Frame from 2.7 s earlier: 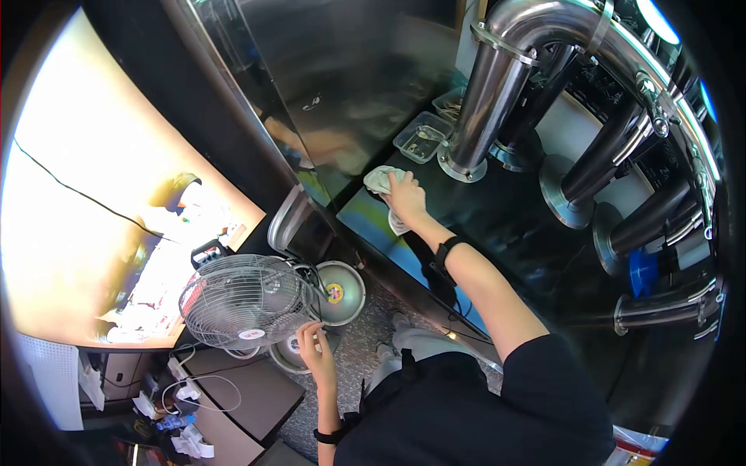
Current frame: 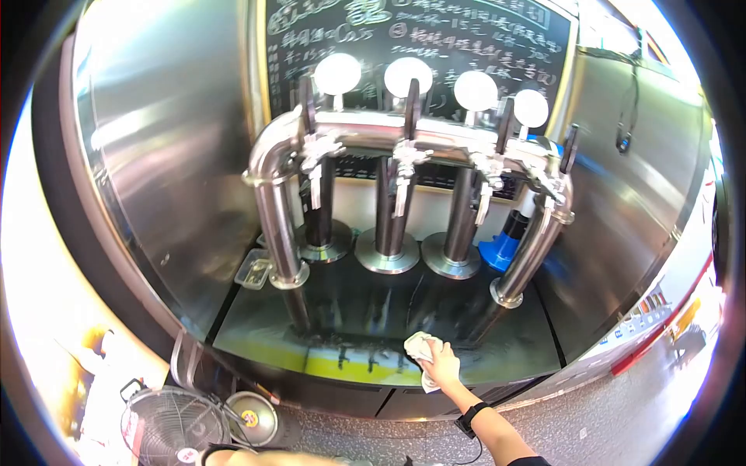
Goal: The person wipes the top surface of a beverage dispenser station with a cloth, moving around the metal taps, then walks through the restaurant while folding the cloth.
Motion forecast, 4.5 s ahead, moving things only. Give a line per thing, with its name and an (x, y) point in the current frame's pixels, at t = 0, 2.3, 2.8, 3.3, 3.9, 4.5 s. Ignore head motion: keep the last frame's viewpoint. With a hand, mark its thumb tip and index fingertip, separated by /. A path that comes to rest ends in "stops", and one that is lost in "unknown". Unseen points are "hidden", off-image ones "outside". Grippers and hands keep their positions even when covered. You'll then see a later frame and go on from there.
white cleaning cloth: (421, 351) hidden hidden outside hidden hidden

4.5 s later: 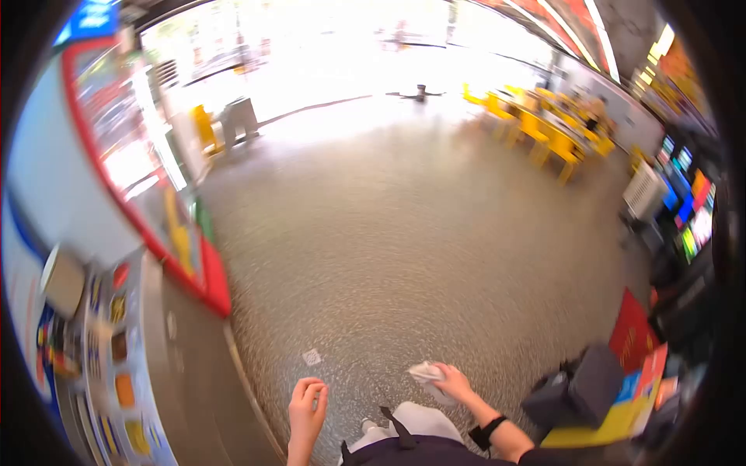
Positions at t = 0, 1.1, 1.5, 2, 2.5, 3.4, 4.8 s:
white cleaning cloth: (428, 376) (322, 165) (297, 129) (305, 107) (310, 93) (332, 88) (453, 104)
left hand: (327, 391)/(325, 390) (323, 177)/(321, 164) (289, 135)/(290, 130) unknown
right hand: (431, 384)/(435, 366) (326, 159)/(324, 168) (300, 125)/(304, 131) unknown

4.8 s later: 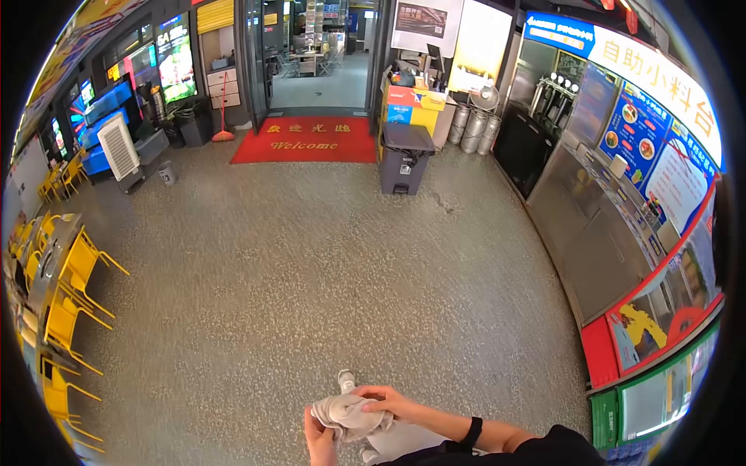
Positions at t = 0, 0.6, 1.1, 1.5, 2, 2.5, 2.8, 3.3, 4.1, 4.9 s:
white cleaning cloth: (347, 417) (287, 221) (268, 143) (271, 120) (278, 88) (280, 74) (287, 74) (298, 60) (313, 54) (331, 50)
left hand: (333, 422)/(326, 405) (271, 220)/(271, 212) (259, 144)/(257, 140) (271, 121)/(268, 125) (280, 87)/(278, 90) (280, 72)/(280, 74) (287, 71)/(288, 74) (298, 58)/(299, 58) (312, 52)/(314, 52) (330, 48)/(331, 49)
right hand: (361, 408)/(349, 398) (296, 208)/(288, 215) (273, 136)/(272, 140) (273, 118)/(275, 119) (281, 87)/(282, 88) (282, 74)/(283, 75) (289, 74)/(289, 76) (298, 60)/(297, 63) (313, 54)/(315, 57) (331, 50)/(333, 52)

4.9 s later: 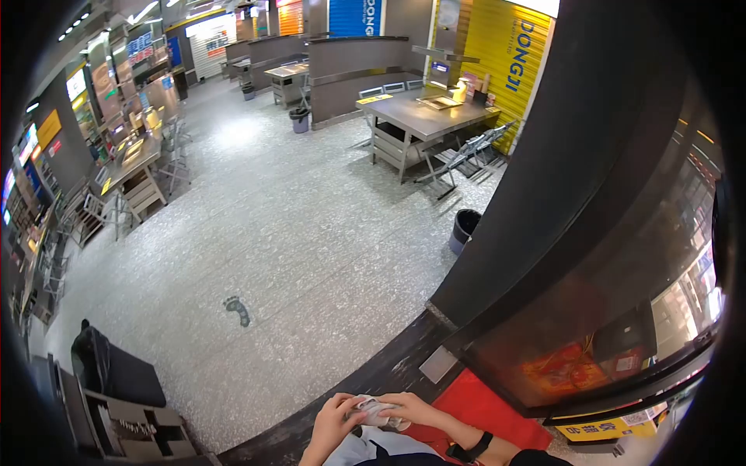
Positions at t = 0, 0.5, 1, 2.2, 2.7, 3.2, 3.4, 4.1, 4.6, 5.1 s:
white cleaning cloth: (374, 411) (330, 291) (304, 191) (344, 119) (344, 113) (343, 108) (343, 106) (295, 99) stops
left hand: (366, 416)/(362, 401) (320, 290)/(324, 279) (294, 183)/(299, 179) (316, 27)/(328, 27) unknown
right hand: (379, 415)/(374, 400) (336, 296)/(339, 292) (307, 196)/(311, 198) (342, 117)/(349, 122) unknown

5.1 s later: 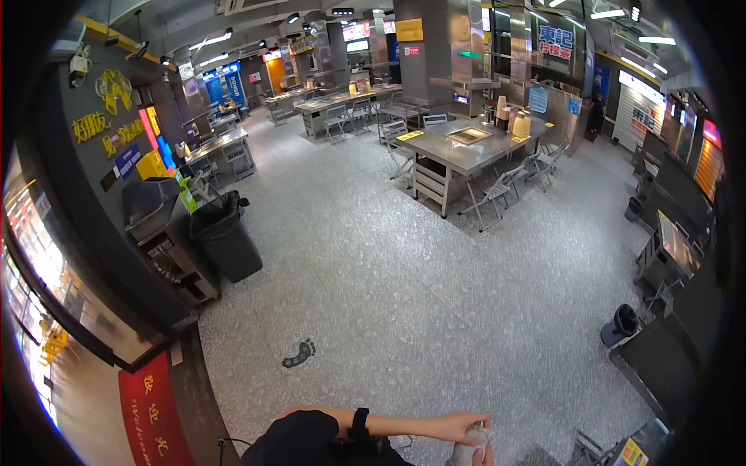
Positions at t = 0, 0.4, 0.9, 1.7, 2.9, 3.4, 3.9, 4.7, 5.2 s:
white cleaning cloth: (472, 445) (475, 439) (474, 450) outside (444, 462) (416, 456) (336, 401) (233, 334) (239, 277)
left hand: (474, 446)/(486, 428) (475, 435)/(487, 415) (480, 446)/(494, 436) outside outside/(439, 452) outside/(406, 437) (319, 413)/(324, 391) (226, 343)/(226, 323) (239, 290)/(236, 271)
right hand: (477, 449)/(482, 440) (482, 444)/(486, 436) (476, 455)/(483, 448) outside (442, 465)/(462, 450) (414, 459)/(435, 441) (349, 410)/(369, 391) (235, 340)/(237, 329) (239, 277)/(236, 269)

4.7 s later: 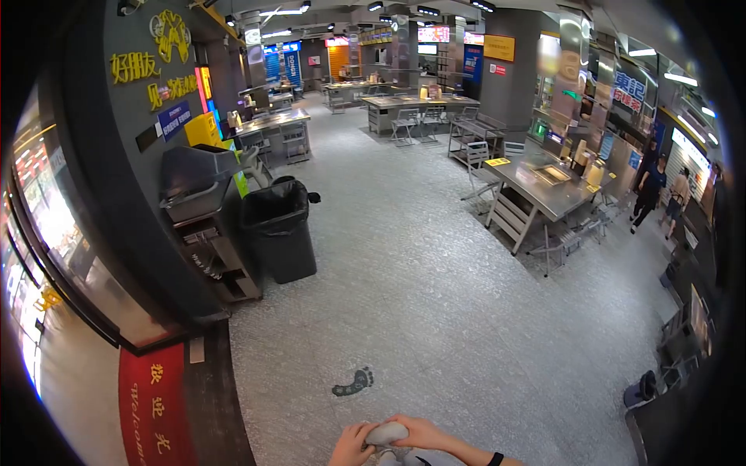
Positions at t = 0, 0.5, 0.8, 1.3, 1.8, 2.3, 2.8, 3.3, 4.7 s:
white cleaning cloth: (386, 436) (380, 347) (410, 276) (400, 228) (358, 179) (357, 162) (358, 138) (336, 120) (329, 98)
left hand: (375, 448)/(377, 423) (379, 365)/(371, 334) (404, 282)/(404, 269) (392, 235)/(395, 227) (353, 180)/(357, 173) (358, 165)/(357, 156) (361, 141)/(357, 139) (338, 121)/(333, 121) (328, 99)/(328, 100)
right hand: (390, 444)/(385, 424) (386, 350)/(375, 333) (412, 281)/(408, 267) (402, 230)/(402, 217) (356, 181)/(356, 180) (360, 166)/(358, 161) (361, 138)/(356, 134) (344, 117)/(345, 116) (329, 96)/(332, 98)

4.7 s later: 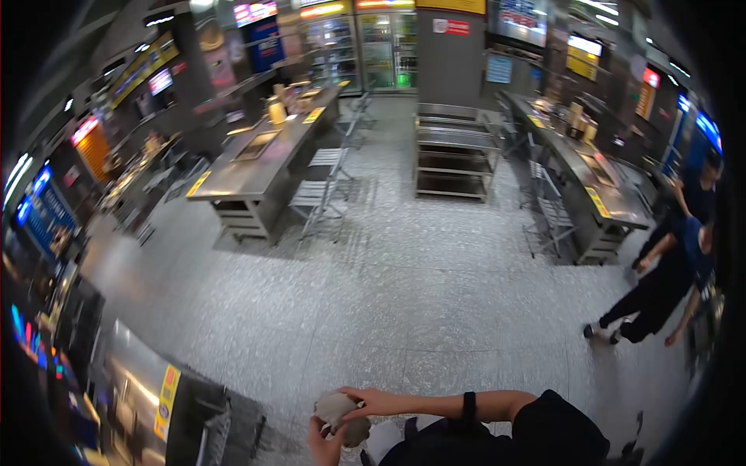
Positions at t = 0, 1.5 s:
white cleaning cloth: (340, 416) (117, 337)
left hand: (346, 424)/(329, 415) (113, 339)/(113, 343)
right hand: (345, 417)/(333, 392) (115, 331)/(120, 343)

